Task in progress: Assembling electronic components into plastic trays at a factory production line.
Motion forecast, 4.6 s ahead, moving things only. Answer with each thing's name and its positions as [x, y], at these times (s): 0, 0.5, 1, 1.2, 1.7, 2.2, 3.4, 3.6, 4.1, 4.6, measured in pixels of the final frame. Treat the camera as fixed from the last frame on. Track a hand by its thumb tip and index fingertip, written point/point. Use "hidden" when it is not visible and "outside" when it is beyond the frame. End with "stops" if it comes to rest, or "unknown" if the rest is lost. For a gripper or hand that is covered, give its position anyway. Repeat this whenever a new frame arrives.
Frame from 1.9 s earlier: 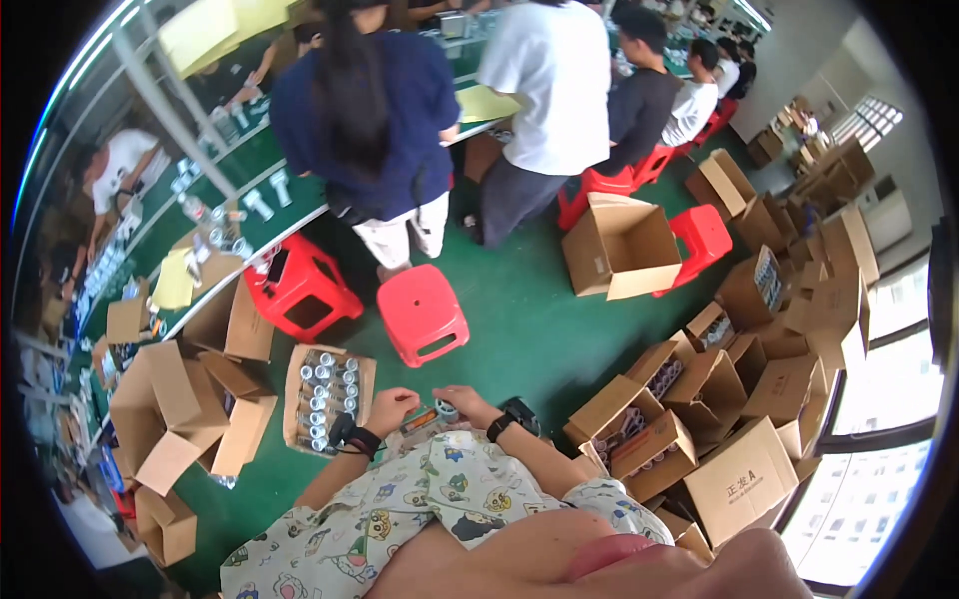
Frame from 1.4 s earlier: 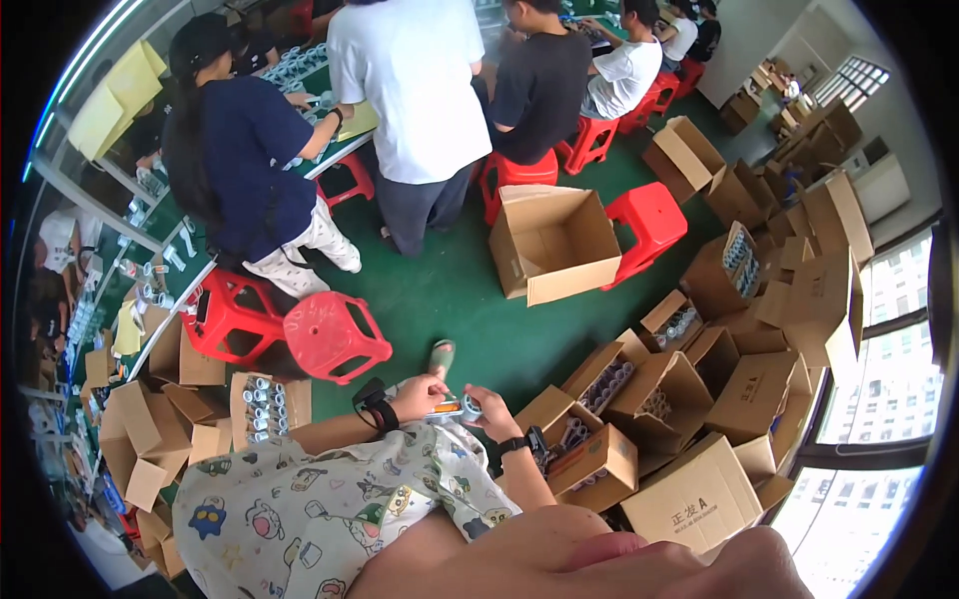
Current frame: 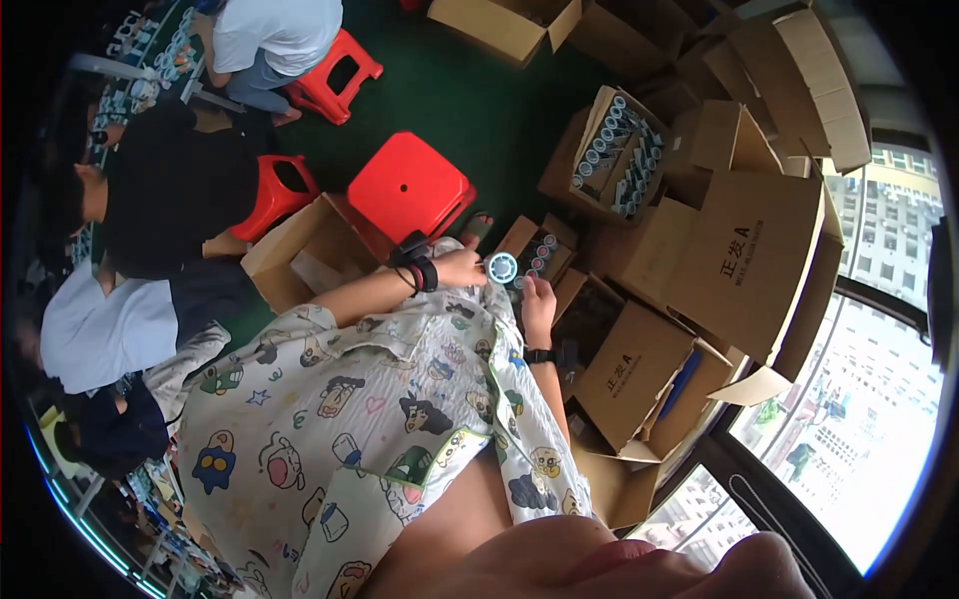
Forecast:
light blue handheld fan housing with orange battery: [493, 268] [504, 101] [415, 98] [435, 50] outside outside outside stops
left hand: [485, 285]/[479, 277] [502, 126]/[498, 126] [421, 121]/[414, 127] [436, 79]/[429, 86] outside outside outside outside outside outside
right hand: [527, 279]/[525, 280] [708, 298]/[710, 299] [662, 185]/[663, 186] [604, 49]/[603, 48] outside outside outside outside stops

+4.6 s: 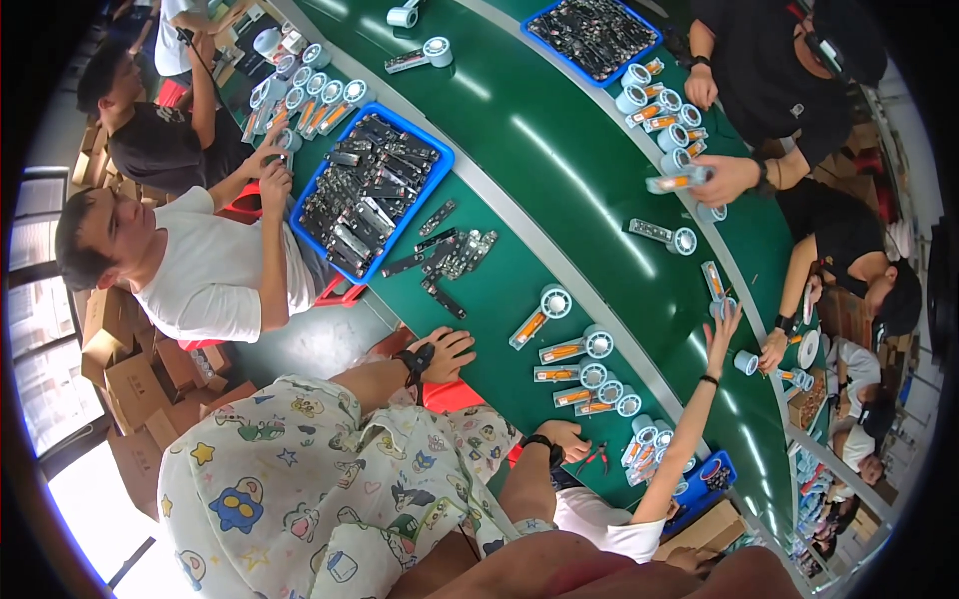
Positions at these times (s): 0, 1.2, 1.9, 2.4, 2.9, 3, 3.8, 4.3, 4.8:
light blue handheld fan housing with orange battery: [539, 317] [539, 317] [539, 317] [539, 317] [539, 317] [539, 317] [549, 303] [523, 320] [514, 325]
narrow black circuit board: [445, 301] [445, 301] [445, 301] [445, 301] [445, 301] [445, 301] [478, 302] [498, 303] [500, 309]
left hand: [458, 368]/[472, 353] [461, 369]/[475, 357] [459, 368]/[472, 355] [466, 370]/[476, 355] [466, 366]/[474, 354] [467, 360]/[473, 351] [467, 285]/[456, 272] [499, 309]/[504, 287] [503, 316]/[512, 299]
right hand: [574, 428]/[583, 434] [579, 426]/[587, 434] [579, 429]/[585, 438] [587, 434]/[595, 443] [579, 428]/[593, 426] [575, 419]/[585, 415] [523, 316]/[545, 318] [524, 333]/[537, 327] [522, 321]/[524, 313]

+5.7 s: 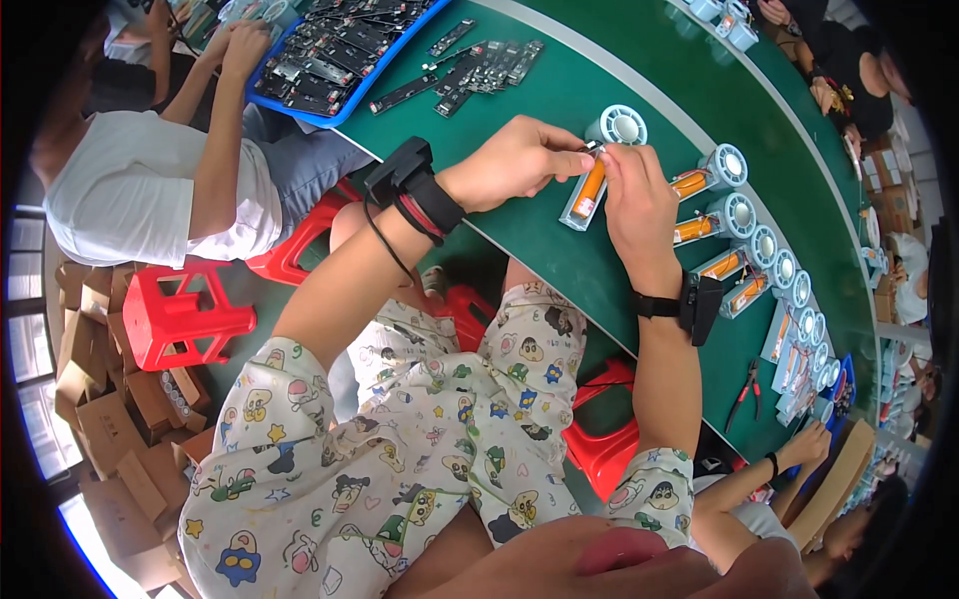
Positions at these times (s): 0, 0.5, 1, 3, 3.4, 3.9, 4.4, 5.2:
narrow black circuit board: [584, 148] [587, 148] [589, 146] [577, 181] [595, 190] [605, 192] [582, 208] [569, 245]
left hand: [591, 157]/[591, 158] [593, 155]/[592, 171] [591, 155]/[595, 173] [589, 196]/[583, 159] [605, 199]/[607, 172] [615, 204]/[610, 174] [595, 222]/[595, 206] [569, 251]/[576, 236]

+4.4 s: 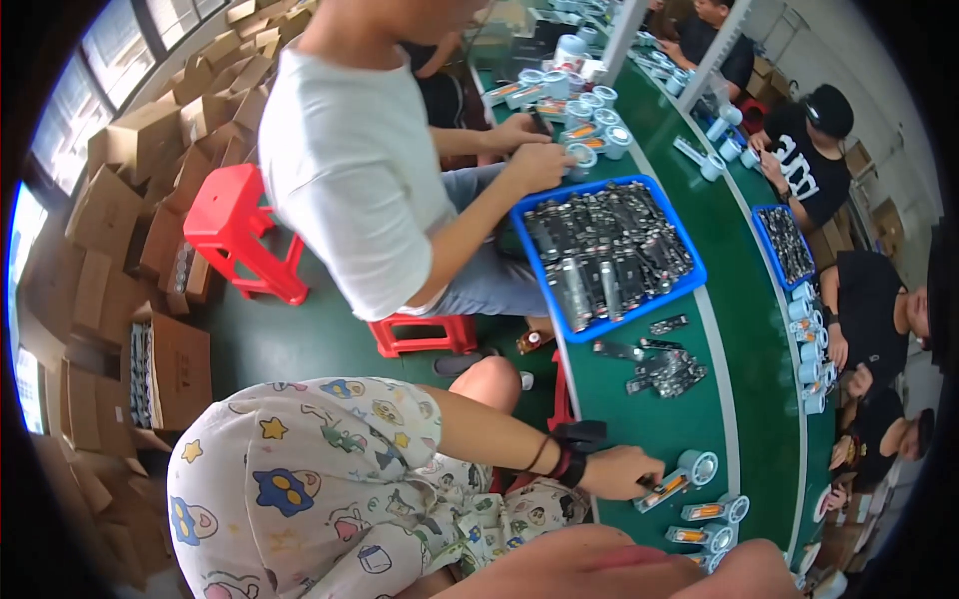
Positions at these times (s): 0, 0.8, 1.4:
narrow black circuit board: [649, 482] [620, 492] hidden
left hand: [647, 491]/[653, 482] [617, 495]/[627, 489] [403, 428]/[398, 428]

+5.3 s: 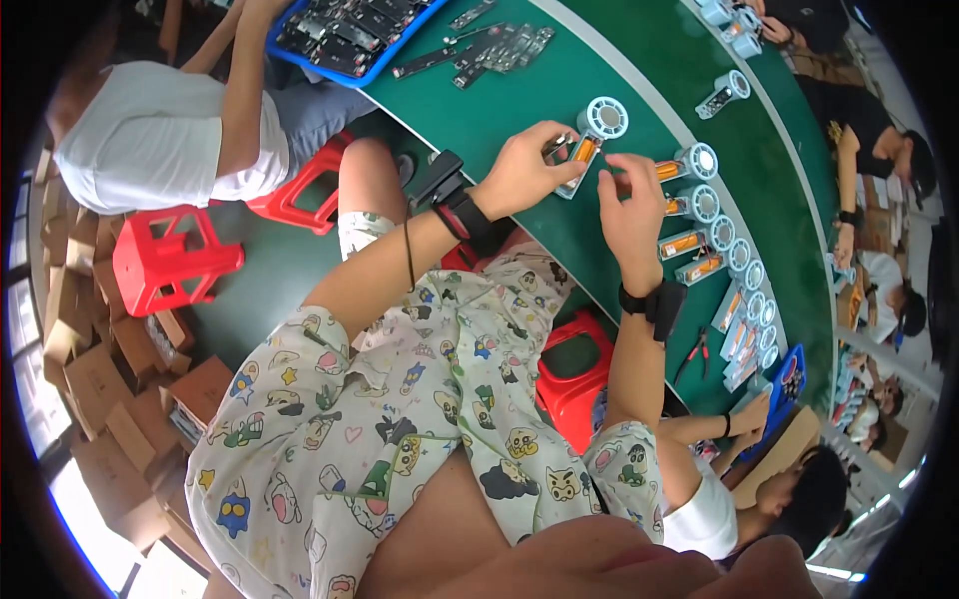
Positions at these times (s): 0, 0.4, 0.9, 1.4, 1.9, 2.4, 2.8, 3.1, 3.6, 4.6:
narrow black circuit board: [556, 145] [583, 133] [574, 135] [580, 135] [570, 139] [559, 153] [562, 154] [555, 159] [541, 171] [560, 156]
left hand: [580, 163]/[571, 141] [585, 140]/[590, 129] [578, 138]/[584, 136] [581, 140]/[586, 137] [571, 144]/[574, 146] [561, 153]/[556, 165] [563, 155]/[562, 162] [557, 164]/[553, 171] [562, 182]/[557, 158] [572, 166]/[575, 138]
right hand: [605, 171]/[610, 159] [593, 143]/[599, 133] [585, 146]/[589, 139] [591, 146]/[593, 139] [581, 153]/[586, 148] [570, 161]/[573, 150] [569, 162]/[572, 153] [564, 169]/[567, 160] [606, 172]/[613, 164] [595, 152]/[596, 138]

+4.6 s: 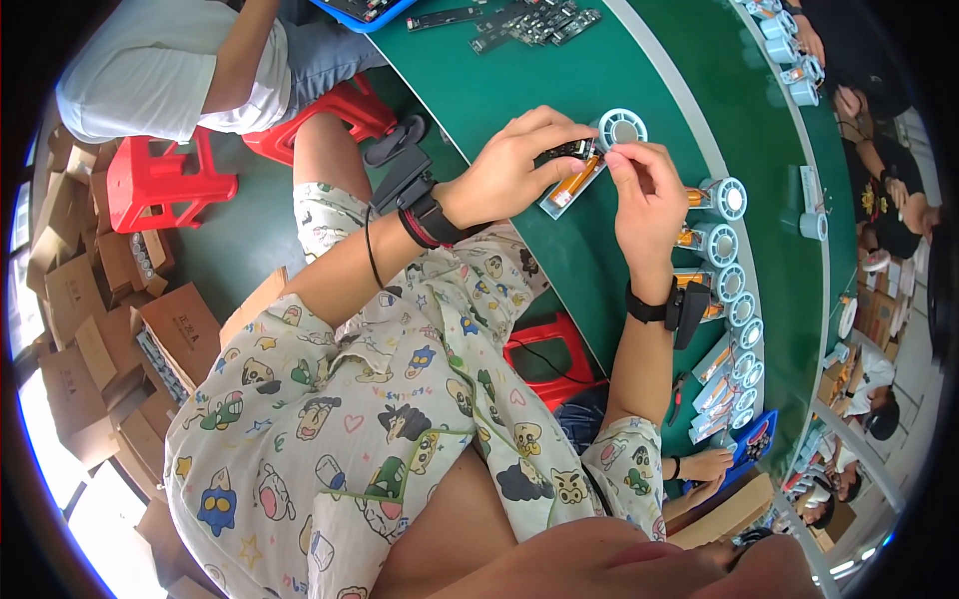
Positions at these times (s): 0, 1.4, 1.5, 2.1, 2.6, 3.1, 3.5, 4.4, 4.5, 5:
narrow black circuit board: [569, 151] [575, 154] [579, 154] [576, 128] [557, 156] [570, 157] [567, 167] [577, 162] stops
left hand: [581, 166]/[593, 135] [585, 172]/[597, 137] [584, 173]/[597, 138] [585, 144]/[590, 130] [545, 173]/[564, 144] [554, 170]/[579, 147] [553, 181]/[579, 163] [568, 171]/[601, 149] stops
right hand: [612, 156]/[617, 141] [608, 158]/[618, 136] [607, 161]/[617, 136] [603, 169]/[602, 151] [604, 168]/[608, 162] stops

